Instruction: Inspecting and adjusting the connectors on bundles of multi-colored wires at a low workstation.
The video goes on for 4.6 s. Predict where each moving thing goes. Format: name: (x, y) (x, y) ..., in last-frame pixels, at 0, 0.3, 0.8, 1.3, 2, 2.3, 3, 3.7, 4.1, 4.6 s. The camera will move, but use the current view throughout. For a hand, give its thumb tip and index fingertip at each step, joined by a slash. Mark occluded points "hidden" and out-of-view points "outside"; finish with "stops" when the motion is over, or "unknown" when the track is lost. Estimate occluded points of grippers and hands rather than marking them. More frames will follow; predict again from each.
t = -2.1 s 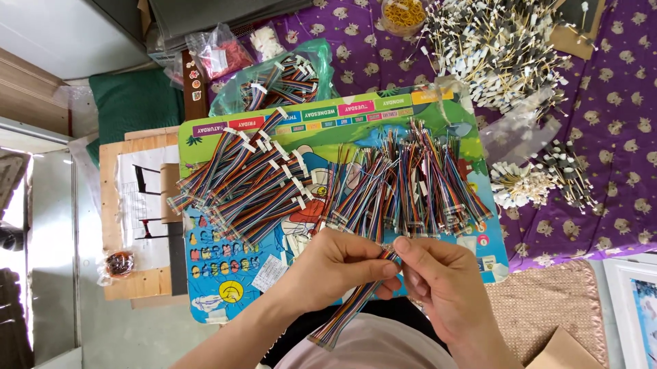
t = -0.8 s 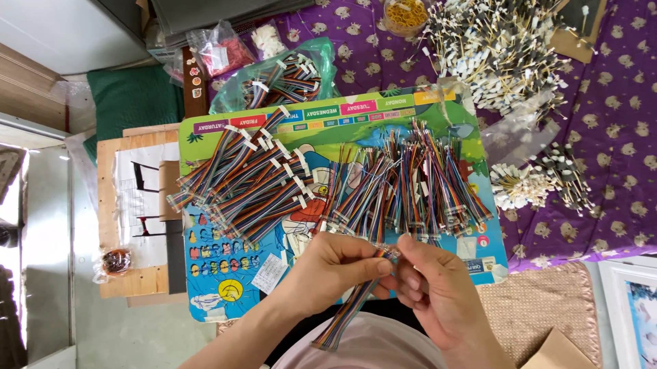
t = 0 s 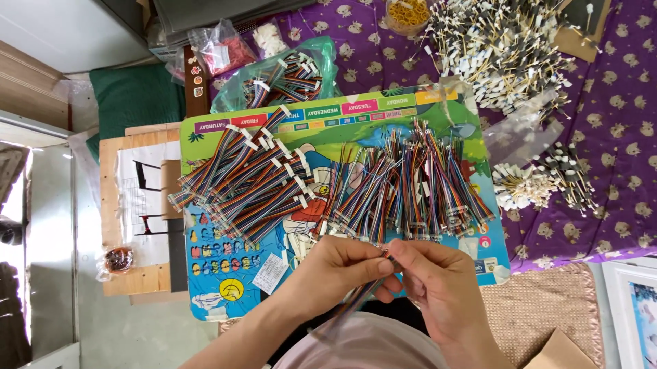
multi-colored wire bundle: (355, 297) (354, 283) (341, 304) (328, 307) (328, 294) (329, 292) (330, 284) (324, 280) (254, 202) (253, 215)
white plastic connector: hidden hidden (394, 272) (393, 285) (394, 292) (393, 288) (392, 277) (380, 267) (289, 174) (289, 193)
handful of white plastic connectors: hidden (418, 273) (424, 286) (429, 298) (426, 289) (425, 285) hidden hidden hidden (404, 279)
left hand: (393, 267)/(400, 278) (383, 255)/(390, 263) (384, 282)/(389, 292) (377, 303)/(374, 315) (378, 297)/(371, 309) (379, 296)/(369, 307) (376, 283)/(369, 307) (369, 272)/(346, 279) (280, 177)/(282, 170) (359, 209)/(345, 221)
right hand: (397, 247)/(389, 246) (421, 252)/(382, 227) (395, 270)/(380, 279) (401, 288)/(390, 275) (400, 291)/(391, 284) (395, 288)/(389, 284) (392, 280)/(390, 271) (383, 269)/(382, 259) (424, 240)/(414, 239) (387, 250)/(375, 248)

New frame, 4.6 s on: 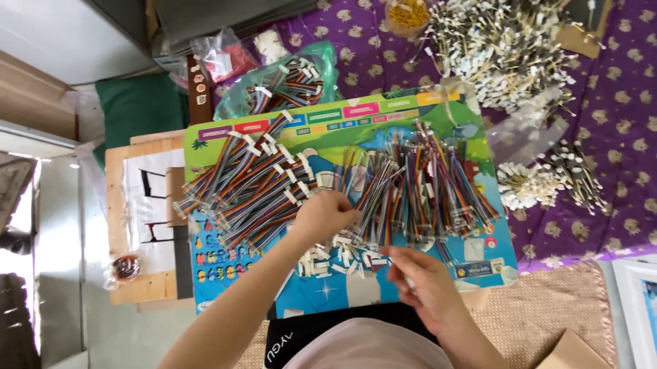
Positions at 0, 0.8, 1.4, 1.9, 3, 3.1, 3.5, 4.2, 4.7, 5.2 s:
multi-colored wire bundle: (372, 208) (368, 225) (363, 270) (367, 309) (371, 310) (372, 310) (369, 308) (348, 295) (352, 310) (350, 313)
white plastic connector: hidden hidden hidden hidden hidden hidden hidden (413, 268) (418, 276) (403, 286)
left hand: (363, 213)/(350, 225) (386, 250)/(377, 267) (383, 227)/(390, 246) (404, 276)/(394, 295) (406, 275)/(405, 292) (407, 274)/(408, 290) (402, 274)/(409, 282) (388, 278)/(385, 292) (393, 293)/(401, 297) (394, 296)/(401, 301)
right hand: (392, 254)/(380, 252) (381, 279)/(384, 300) (401, 286)/(394, 305) (408, 255)/(399, 251) (423, 252)/(403, 253) (418, 251)/(398, 262) (415, 245)/(423, 293) (415, 253)/(405, 252) (402, 275)/(394, 277) (404, 287)/(396, 274)

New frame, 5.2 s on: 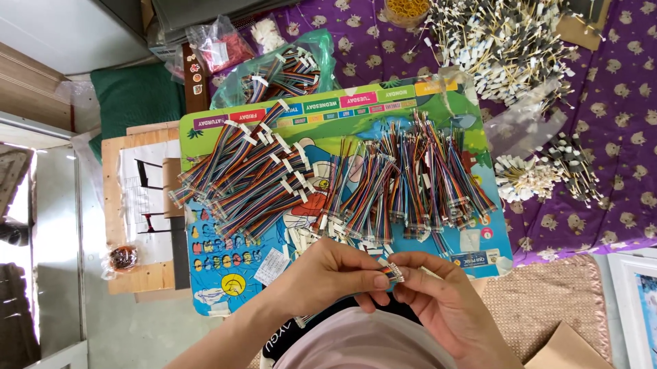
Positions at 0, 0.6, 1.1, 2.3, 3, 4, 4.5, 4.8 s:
multi-colored wire bundle: (344, 298) (335, 298) (333, 294) (335, 295) (336, 294) (354, 296) (345, 281) (348, 271)
white plastic connector: (397, 273) (401, 282) (401, 283) (404, 291) (408, 272) hidden hidden hidden
left hand: (387, 281)/(395, 286) (383, 294)/(385, 303) (388, 293)/(382, 303) (391, 297)/(382, 308) (394, 292)/(388, 305) (406, 273)/(408, 280) (389, 243)/(394, 254) (382, 232)/(389, 242)
right hand: (399, 273)/(391, 261) (405, 284)/(397, 278) (406, 285)/(399, 276) (411, 292)/(403, 283) (413, 276)/(405, 262) (416, 264)/(405, 270) (393, 235)/(381, 243) (390, 227)/(380, 233)

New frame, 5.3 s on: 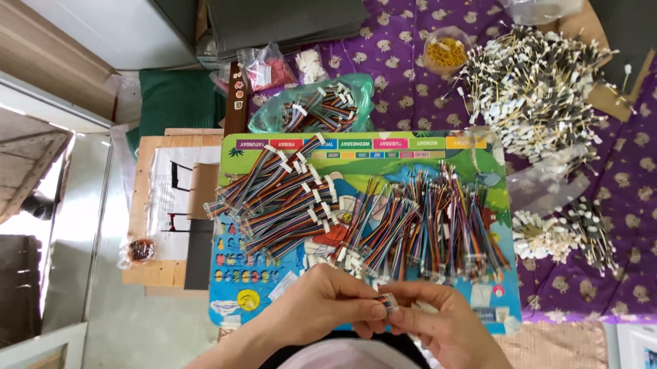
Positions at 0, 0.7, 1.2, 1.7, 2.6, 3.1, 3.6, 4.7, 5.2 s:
multi-colored wire bundle: (334, 319) (270, 368) outside outside (267, 349) (277, 346) (274, 359) (282, 329) (284, 326)
white plastic connector: (392, 301) (346, 355) outside outside (347, 354) (355, 356) (357, 356) (350, 342) (349, 335)
left hand: (383, 310)/(384, 321) outside outside outside outside outside outside (333, 351)/(313, 363) (339, 346)/(306, 358)
right hand: (389, 310)/(378, 291) (355, 353)/(350, 343) outside/(338, 359) (328, 368)/(327, 357) (353, 353)/(353, 345) (360, 355)/(359, 351) (364, 355)/(358, 342) (355, 338)/(354, 332) (359, 332)/(359, 324)

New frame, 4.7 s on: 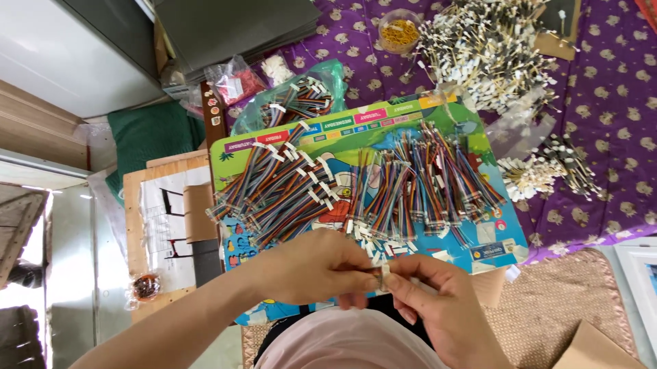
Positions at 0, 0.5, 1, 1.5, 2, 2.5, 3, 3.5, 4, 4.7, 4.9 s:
multi-colored wire bundle: (318, 285) (318, 283) (316, 283) (314, 278) (332, 252) (333, 253) (331, 258) (289, 213) (295, 222) stops
multi-colored wire bundle: hidden hidden hidden hidden hidden hidden hidden hidden (392, 201) (402, 228) (397, 218)
white plastic connector: (385, 276) (382, 272) (374, 272) (373, 271) (395, 245) (400, 247) (392, 254) (355, 222) (330, 201) stops
left hand: (373, 285)/(357, 303) (377, 279)/(350, 297) (362, 281)/(341, 302) (364, 277)/(349, 303) (369, 261)/(368, 268) (374, 255)/(368, 267) (373, 264)/(368, 271) (289, 206)/(300, 209) (376, 227)/(369, 238) (369, 218)/(402, 236) (409, 268)/(418, 256)
right hand: (386, 280)/(384, 276) (387, 277)/(386, 271) (378, 276)/(374, 269) (375, 276)/(374, 270) (396, 247)/(399, 244) (402, 250)/(402, 246) (392, 258)/(392, 256) (395, 237)/(391, 246) (391, 230)/(399, 250) (420, 273)/(432, 293) (408, 273)/(417, 293)

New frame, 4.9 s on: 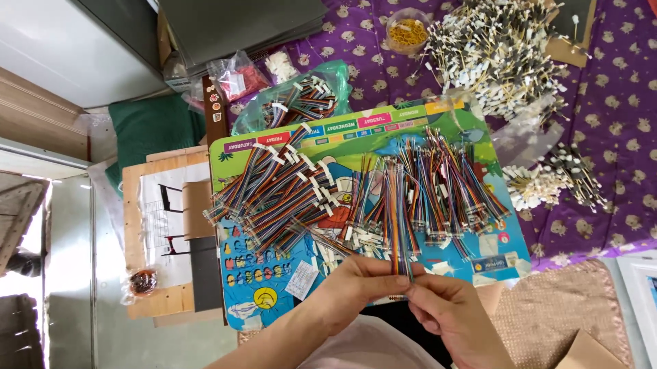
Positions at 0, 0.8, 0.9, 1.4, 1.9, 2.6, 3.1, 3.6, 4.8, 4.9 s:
multi-colored wire bundle: (396, 231) (377, 252) (379, 284) (381, 291) (382, 300) (360, 283) (349, 298) (338, 307) (329, 296) (331, 297)
white plastic connector: hidden hidden hidden hidden hidden (420, 265) (408, 287) (408, 292) (395, 290) (397, 289)
left hand: (407, 284)/(417, 272) (382, 207)/(391, 219) (415, 254)/(409, 270) (414, 268)/(402, 282) (416, 280)/(410, 289) (395, 254)/(404, 256) (403, 298)/(409, 307) (396, 308)/(396, 318) (389, 303)/(379, 311) (393, 299)/(383, 313)
right hand: (405, 286)/(414, 308) (402, 302)/(391, 301) (434, 244)/(432, 291) (428, 236)/(402, 240) (425, 247)/(432, 286) (425, 269)/(409, 232) (406, 290)/(393, 286) (414, 297)/(403, 286) (397, 294)/(395, 287) (399, 293)/(398, 285)

